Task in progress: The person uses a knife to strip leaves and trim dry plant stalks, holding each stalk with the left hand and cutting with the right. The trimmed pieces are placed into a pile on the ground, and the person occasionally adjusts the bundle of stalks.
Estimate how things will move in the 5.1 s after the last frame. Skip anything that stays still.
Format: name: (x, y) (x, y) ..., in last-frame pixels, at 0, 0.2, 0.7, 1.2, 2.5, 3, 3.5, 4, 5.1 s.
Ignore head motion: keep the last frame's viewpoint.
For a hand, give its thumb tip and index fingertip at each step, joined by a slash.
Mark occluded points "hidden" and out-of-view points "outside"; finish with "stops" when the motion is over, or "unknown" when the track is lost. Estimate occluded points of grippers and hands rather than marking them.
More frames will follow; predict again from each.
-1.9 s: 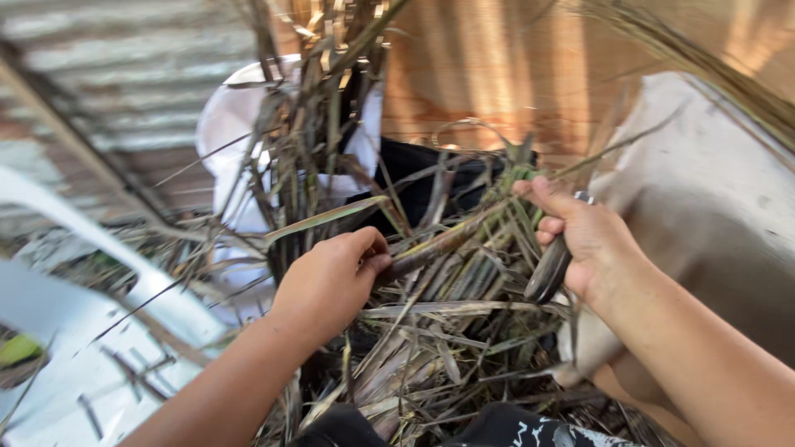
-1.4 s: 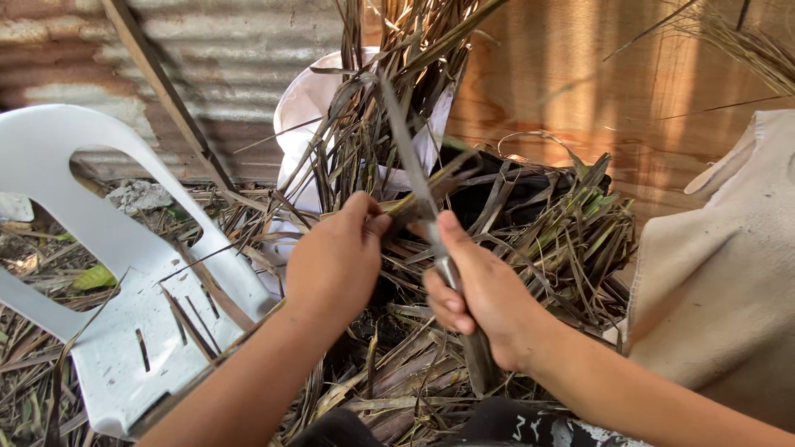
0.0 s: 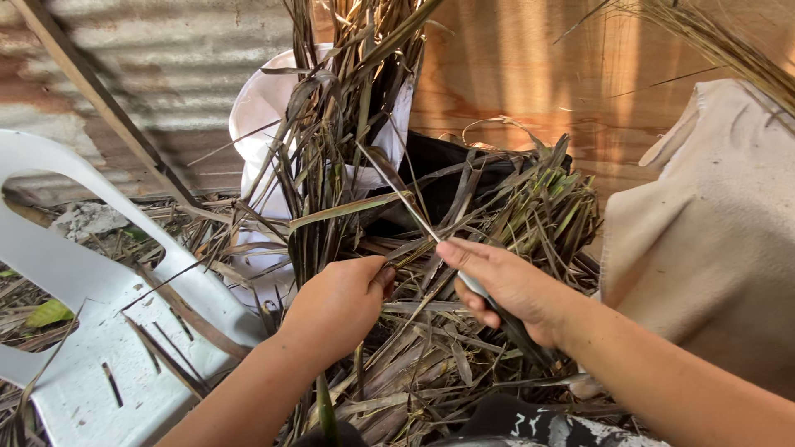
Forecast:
black-handled knife: (442, 246) (521, 236) (527, 237) (502, 253) (508, 256) (530, 222) (452, 240) (563, 212) (487, 253)
dry palm leaf stalk: (388, 264) (385, 281) (377, 281) (338, 252) (366, 258) (411, 247) (433, 224) (402, 266) (372, 262)
left hand: (390, 270)/(378, 286) (368, 292)/(363, 306) (358, 298)/(344, 309) (332, 263)/(325, 269) (357, 266)/(362, 296) (399, 243)/(401, 276) (432, 221)/(441, 245) (391, 269)/(378, 303) (364, 272)/(353, 277)
right hand: (457, 242)/(442, 253) (504, 213)/(506, 238) (516, 220)/(514, 238) (500, 226)/(472, 233) (508, 228)/(481, 239) (501, 178)/(474, 189) (448, 228)/(428, 239) (536, 178)/(511, 187) (499, 233)/(479, 246)

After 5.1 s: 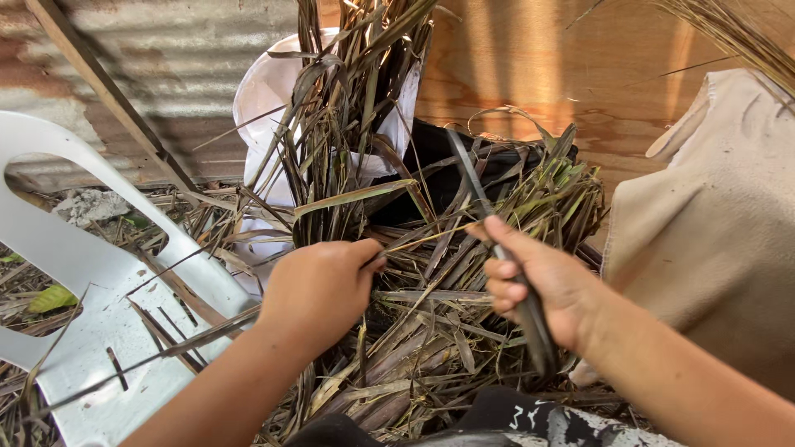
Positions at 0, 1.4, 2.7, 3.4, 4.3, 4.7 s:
black-handled knife: (498, 246) (391, 209) (480, 231) (486, 247) (510, 250) (481, 260)
dry palm leaf stalk: (383, 253) (373, 217) (376, 264) (381, 267) (385, 265) (431, 253)
left hand: (374, 262)/(363, 267) (361, 218)/(373, 215) (354, 280)/(365, 278) (371, 276)/(374, 293) (365, 276)/(373, 283) (425, 263)/(421, 270)
right hand: (511, 226)/(491, 239) (390, 214)/(379, 202) (457, 197)/(450, 214) (476, 223)/(481, 241) (515, 221)/(499, 231) (480, 237)/(475, 250)

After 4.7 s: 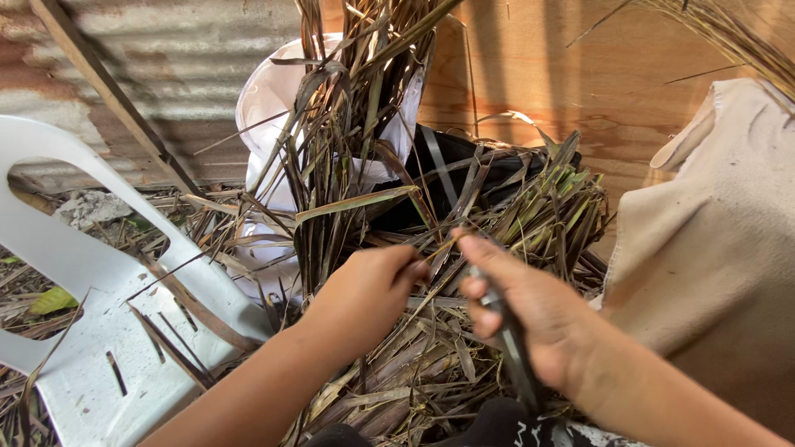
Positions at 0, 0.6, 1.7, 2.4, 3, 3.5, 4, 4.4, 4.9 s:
black-handled knife: (476, 264) (527, 243) (619, 204) (582, 197) outside (788, 140) (541, 268) (558, 278) (555, 296)
dry palm leaf stalk: (426, 258) (402, 259) (299, 274) (514, 212) outside hidden hidden hidden hidden
left hand: (420, 268)/(416, 276) (388, 272)/(391, 275) (261, 301)/(269, 287) (516, 164)/(524, 167) (718, 190)/(725, 218) (453, 215)/(461, 221) (314, 215)/(301, 197) (319, 221)/(311, 220) (298, 164)/(287, 160)
right hand: (474, 241)/(470, 255) (515, 213)/(507, 225) (605, 169)/(613, 188) (541, 222)/(602, 162) outside (736, 173)/(787, 124) (512, 284)/(518, 229) (527, 284)/(546, 254) (523, 298)/(545, 267)

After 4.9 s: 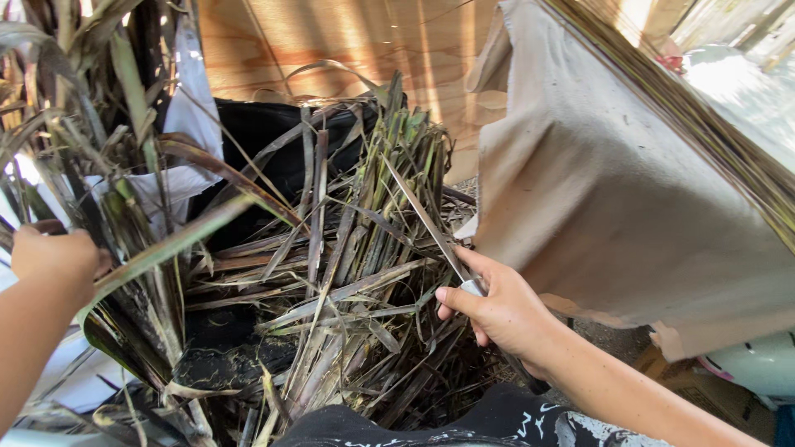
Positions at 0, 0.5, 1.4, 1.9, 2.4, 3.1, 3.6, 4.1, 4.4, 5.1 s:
black-handled knife: (462, 273) (496, 224) (549, 164) (312, 291) (285, 312) (357, 232) (283, 311) (362, 257) (404, 237) (463, 150)
dry palm leaf stalk: hidden hidden (355, 179) (261, 271) (254, 300) (216, 393) (207, 321) (317, 281) (305, 294) (126, 434)
left hand: (85, 234)/(61, 234) (345, 153)/(344, 113) (355, 184)/(345, 203) (250, 282)/(256, 308) (244, 309)/(244, 308) (179, 415)/(203, 427) (179, 330)/(180, 335) (297, 288)/(292, 297) (294, 303)/(289, 323) outside/(136, 444)
right hand: (439, 291)/(440, 247) (443, 211)/(480, 171) (570, 126)/(520, 150) (307, 257)/(341, 307) (293, 316)/(275, 339) (385, 245)/(390, 261) (289, 294)/(262, 310) (341, 221)/(313, 247) (395, 203)/(372, 220) (448, 122)/(432, 143)

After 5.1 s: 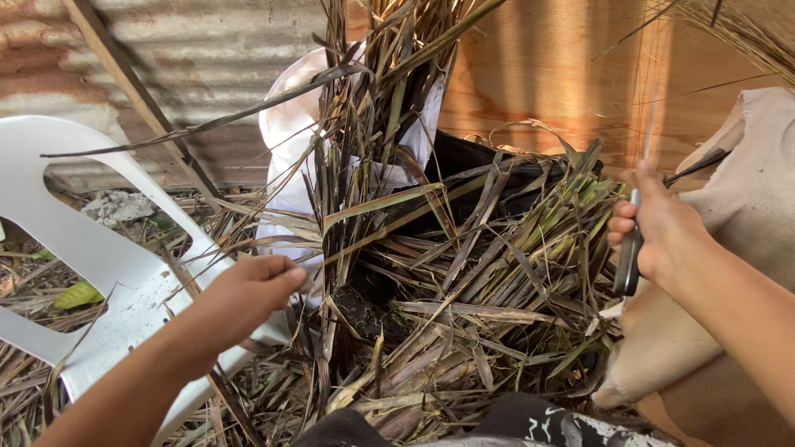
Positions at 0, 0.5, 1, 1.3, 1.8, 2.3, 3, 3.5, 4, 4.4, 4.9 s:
black-handled knife: (637, 192) (441, 228) (502, 239) (587, 232) (564, 235) (497, 235) (494, 232) (402, 251) (387, 296) (417, 263) (489, 243)
dry palm leaf stalk: (311, 267) (417, 223) (437, 235) (391, 261) (374, 265) (341, 256) (395, 190) (380, 216) (372, 257) (372, 280) (341, 262)
left hand: (303, 273)/(309, 278) (430, 217)/(429, 219) (421, 244)/(420, 258) (377, 273)/(376, 279) (352, 278)/(360, 279) (396, 262)/(401, 266) (397, 204)/(398, 205) (370, 243)/(374, 233) (349, 286)/(358, 281) (354, 307)/(355, 317) (321, 285)/(320, 290)
right hand: (630, 160)/(605, 178) (438, 211)/(426, 235) (512, 219)/(493, 229) (577, 198)/(565, 217) (579, 210)/(570, 229) (476, 263)/(486, 212) (465, 230)/(469, 212) (401, 264)/(388, 239) (382, 295)/(369, 288) (430, 259)/(421, 264) (492, 226)/(467, 235)

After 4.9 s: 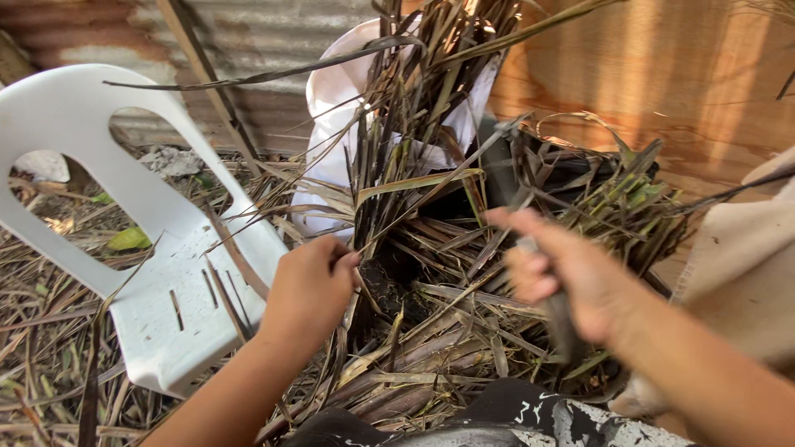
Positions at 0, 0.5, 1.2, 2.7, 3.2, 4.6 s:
black-handled knife: (525, 242) (438, 254) (602, 225) (534, 231) (613, 225) (471, 257)
dry palm leaf stalk: (373, 240) (418, 230) (368, 267) (379, 260) (374, 275) (387, 248)
left hand: (351, 259)/(349, 264) (400, 232)/(403, 234) (351, 274)/(351, 276) (366, 262)/(365, 268) (358, 278)/(354, 277) (382, 253)/(376, 250)
right hand: (531, 225)/(503, 231) (450, 228)/(440, 241) (585, 197)/(585, 209) (531, 202)/(525, 222) (603, 196)/(600, 210) (468, 232)/(456, 240)

